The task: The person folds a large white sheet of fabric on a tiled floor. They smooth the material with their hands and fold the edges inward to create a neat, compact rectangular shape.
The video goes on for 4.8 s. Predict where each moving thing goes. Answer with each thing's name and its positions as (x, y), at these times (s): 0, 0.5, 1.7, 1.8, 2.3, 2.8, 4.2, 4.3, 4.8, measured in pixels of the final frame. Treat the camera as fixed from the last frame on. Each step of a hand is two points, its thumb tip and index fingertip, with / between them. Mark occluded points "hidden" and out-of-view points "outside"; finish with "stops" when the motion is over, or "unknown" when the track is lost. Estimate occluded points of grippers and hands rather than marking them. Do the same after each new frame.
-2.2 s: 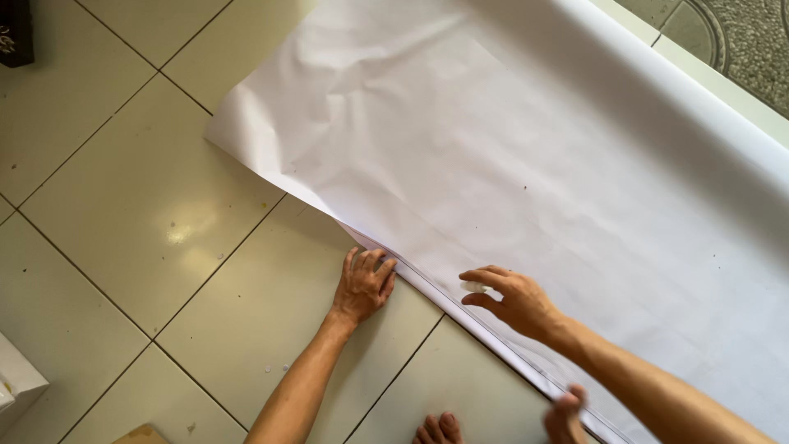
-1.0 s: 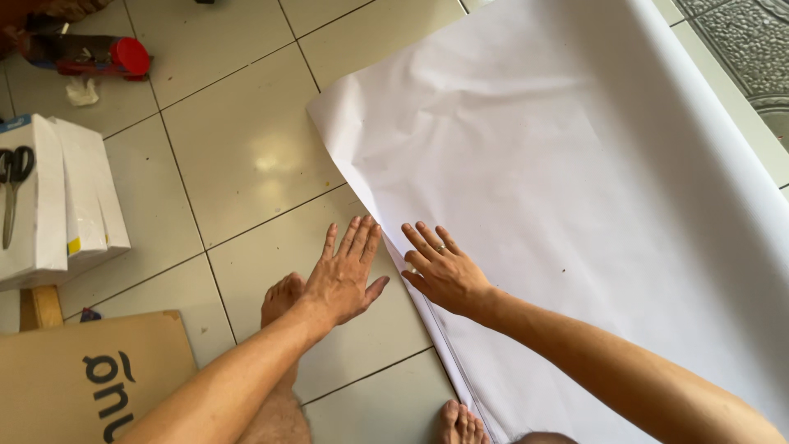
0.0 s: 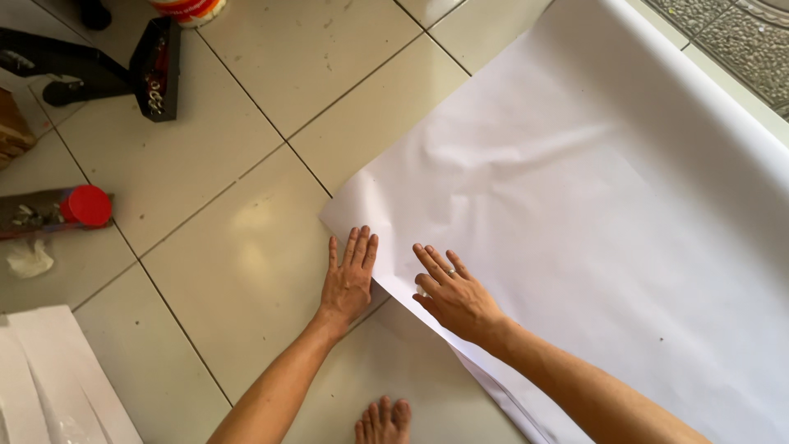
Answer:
large white fabric sheet: (592, 234) (594, 230) (605, 239) (605, 242) (595, 254) (603, 258) (570, 238) (565, 232) (560, 221)
small white glue bottle: (423, 290) (393, 286) (392, 375) (391, 380) (391, 372) stops
left hand: (359, 276)/(375, 238) (338, 243)/(362, 228) (341, 221)/(348, 197) (358, 270)/(379, 247) (428, 310)/(413, 304) (436, 302)/(418, 288) (393, 262)/(378, 251) (391, 261)/(377, 251) (348, 214)/(348, 206)
right hand: (416, 299)/(421, 285) (386, 290)/(395, 285) (384, 375)/(391, 364) (384, 376)/(389, 367) (429, 393)/(417, 369) outside/(506, 415) (401, 321)/(398, 286) (393, 315)/(390, 278) (389, 309)/(382, 270)

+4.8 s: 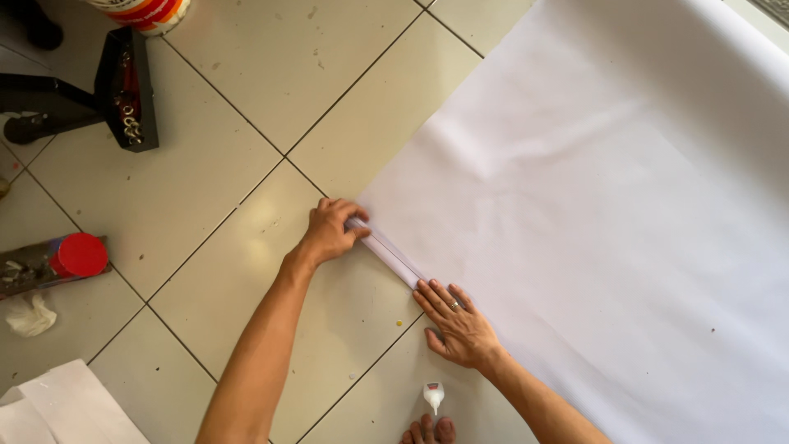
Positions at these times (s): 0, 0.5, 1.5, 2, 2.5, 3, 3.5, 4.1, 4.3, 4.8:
large white fabric sheet: (610, 222) (600, 210) (585, 195) (601, 201) (581, 201) (578, 191) (578, 191) (591, 202) (593, 214) (603, 225)
small white glue bottle: (434, 395) (434, 395) (434, 395) (436, 377) (398, 232) (379, 229) (378, 230) (400, 259) (422, 283) (478, 334)
left hand: (368, 232)/(367, 223) (358, 226)/(345, 217) (337, 205)/(350, 210) (341, 216)/(353, 211) (359, 218)/(347, 215) (359, 215)/(347, 215) (358, 215)/(346, 215) (361, 219)/(347, 216) (362, 219)/(348, 217) (350, 221)/(351, 221)
right hand: (427, 331)/(415, 292) (426, 331)/(414, 293) (425, 323)/(387, 302) (435, 381)/(428, 370) (398, 244)/(405, 228) (378, 234)/(382, 220) (375, 235)/(379, 223) (401, 267)/(400, 251) (425, 295)/(422, 279) (487, 349)/(478, 332)

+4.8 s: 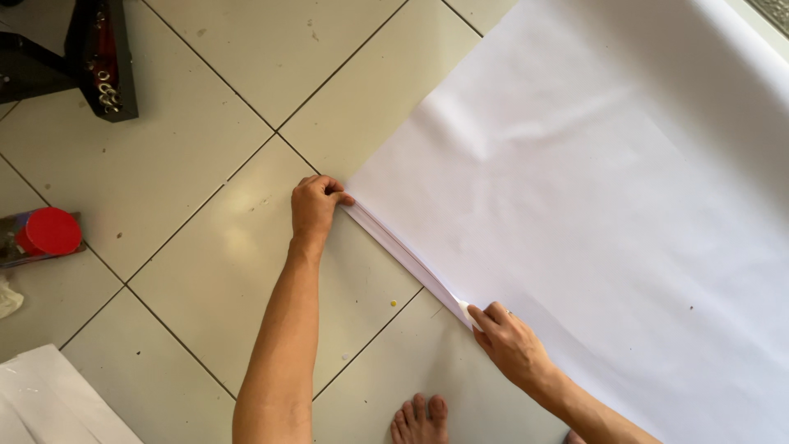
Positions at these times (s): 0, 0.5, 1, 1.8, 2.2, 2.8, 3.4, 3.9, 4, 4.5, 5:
large white fabric sheet: (598, 203) (613, 219) (619, 233) (625, 240) (624, 244) (630, 243) (605, 228) (587, 206) (584, 199) (579, 194) (586, 197)
small white glue bottle: (471, 313) (529, 360) (562, 378) (566, 379) (516, 417) (483, 414) stops
left hand: (344, 198)/(345, 198) (347, 198)/(348, 197) (348, 198)/(347, 196) (350, 198)/(349, 196) (349, 196)/(349, 195) (348, 196)/(352, 195) (356, 199)/(347, 190) (354, 198)/(344, 192) (355, 201)/(344, 194) (350, 223)/(362, 207) (348, 223)/(361, 208)
right hand: (481, 328)/(471, 312) (537, 371)/(528, 354) (567, 385)/(558, 370) (611, 395)/(580, 383) (524, 415)/(508, 412) (487, 378)/(472, 353) (467, 358)/(460, 324) (369, 269)/(366, 232) (360, 261)/(358, 225) (358, 262)/(356, 225) (372, 273)/(367, 237)

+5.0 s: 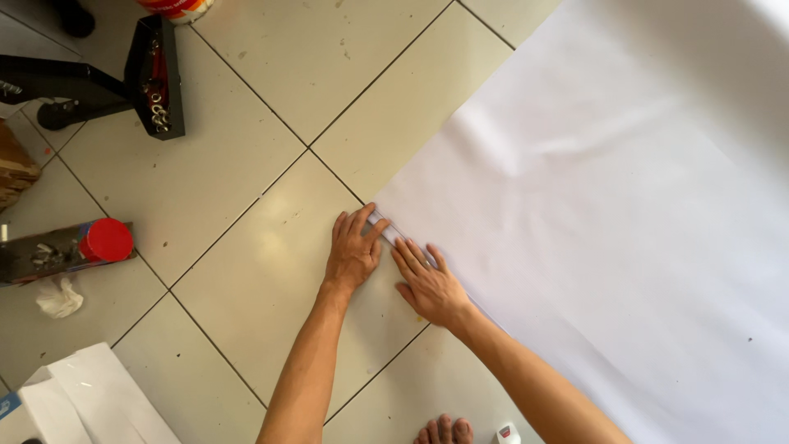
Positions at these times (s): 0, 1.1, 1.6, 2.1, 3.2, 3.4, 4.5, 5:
large white fabric sheet: (623, 216) (659, 260) (659, 266) (672, 274) (662, 241) (657, 236) (688, 209) (682, 192)
small white glue bottle: (507, 434) (507, 434) (507, 434) outside (569, 317) (580, 286) (562, 200) (532, 168)
left hand: (375, 237)/(387, 222) (468, 335)/(480, 318) (481, 356)/(503, 350) (475, 350)/(485, 340) (461, 327)/(453, 302) (460, 325)/(442, 309) (538, 209)/(533, 159) (512, 168)/(531, 121)
right hand: (397, 287)/(393, 251) (534, 403)/(527, 375) (537, 438)/(520, 419) outside/(501, 416) (568, 326)/(563, 308) (580, 299)/(567, 279) (551, 204)/(556, 188) (526, 172)/(527, 153)

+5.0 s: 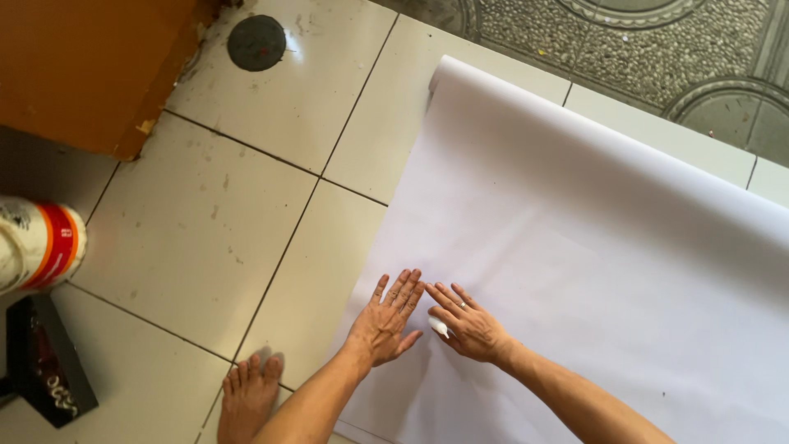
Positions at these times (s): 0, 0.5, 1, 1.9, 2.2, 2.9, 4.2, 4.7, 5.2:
large white fabric sheet: (567, 290) (593, 321) (597, 346) (634, 376) (652, 387) (652, 387) (651, 372) (679, 394) (662, 400)
small white glue bottle: (439, 326) (417, 322) (418, 320) (466, 404) (470, 418) (471, 375) outside outside outside
left hand: (422, 335)/(422, 285) (410, 325)/(421, 278) (399, 301)/(424, 283) (411, 335)/(422, 316) (414, 327)/(424, 311) (432, 125)/(418, 105) unknown
right hand: (436, 329)/(430, 312) (415, 319)/(413, 305) (415, 319)/(419, 301) (462, 404)/(462, 389) (464, 418)/(467, 404) (461, 368)/(467, 352) outside outside outside

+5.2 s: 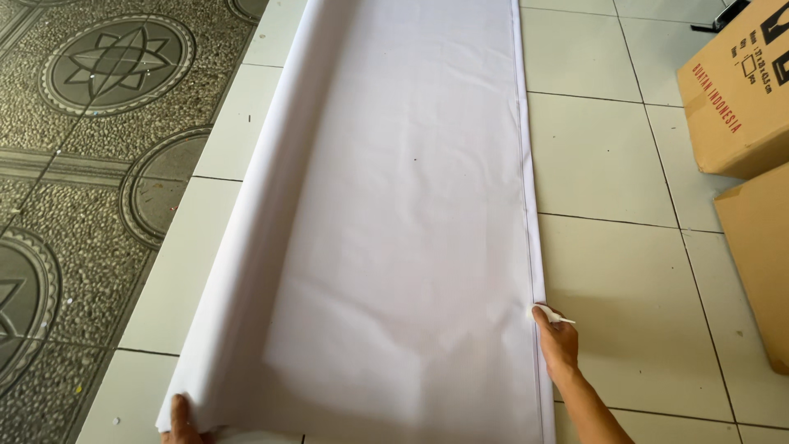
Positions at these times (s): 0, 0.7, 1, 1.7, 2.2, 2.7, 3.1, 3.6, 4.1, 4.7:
large white fabric sheet: (394, 216) (407, 236) (401, 229) (397, 215) (402, 209) (402, 209) (402, 209) (412, 196) stops
small white glue bottle: (550, 314) (590, 323) (592, 328) (563, 337) (457, 338) (359, 375) (371, 370) (419, 381) stops
left hand: (177, 397)/(177, 406) (159, 398)/(167, 395) (160, 407)/(157, 406) (328, 414)/(304, 372) (340, 389)/(315, 359) (250, 349)/(184, 332) (281, 374)/(242, 352) (212, 343)/(174, 337) (231, 329)/(223, 333) (233, 338)/(226, 338)
right hand: (537, 311)/(534, 308) (576, 317)/(578, 326) (579, 322)/(584, 336) (550, 334)/(551, 331) (448, 343)/(447, 331) (362, 376)/(361, 366) (376, 376)/(373, 364) (413, 387)/(408, 380) stops

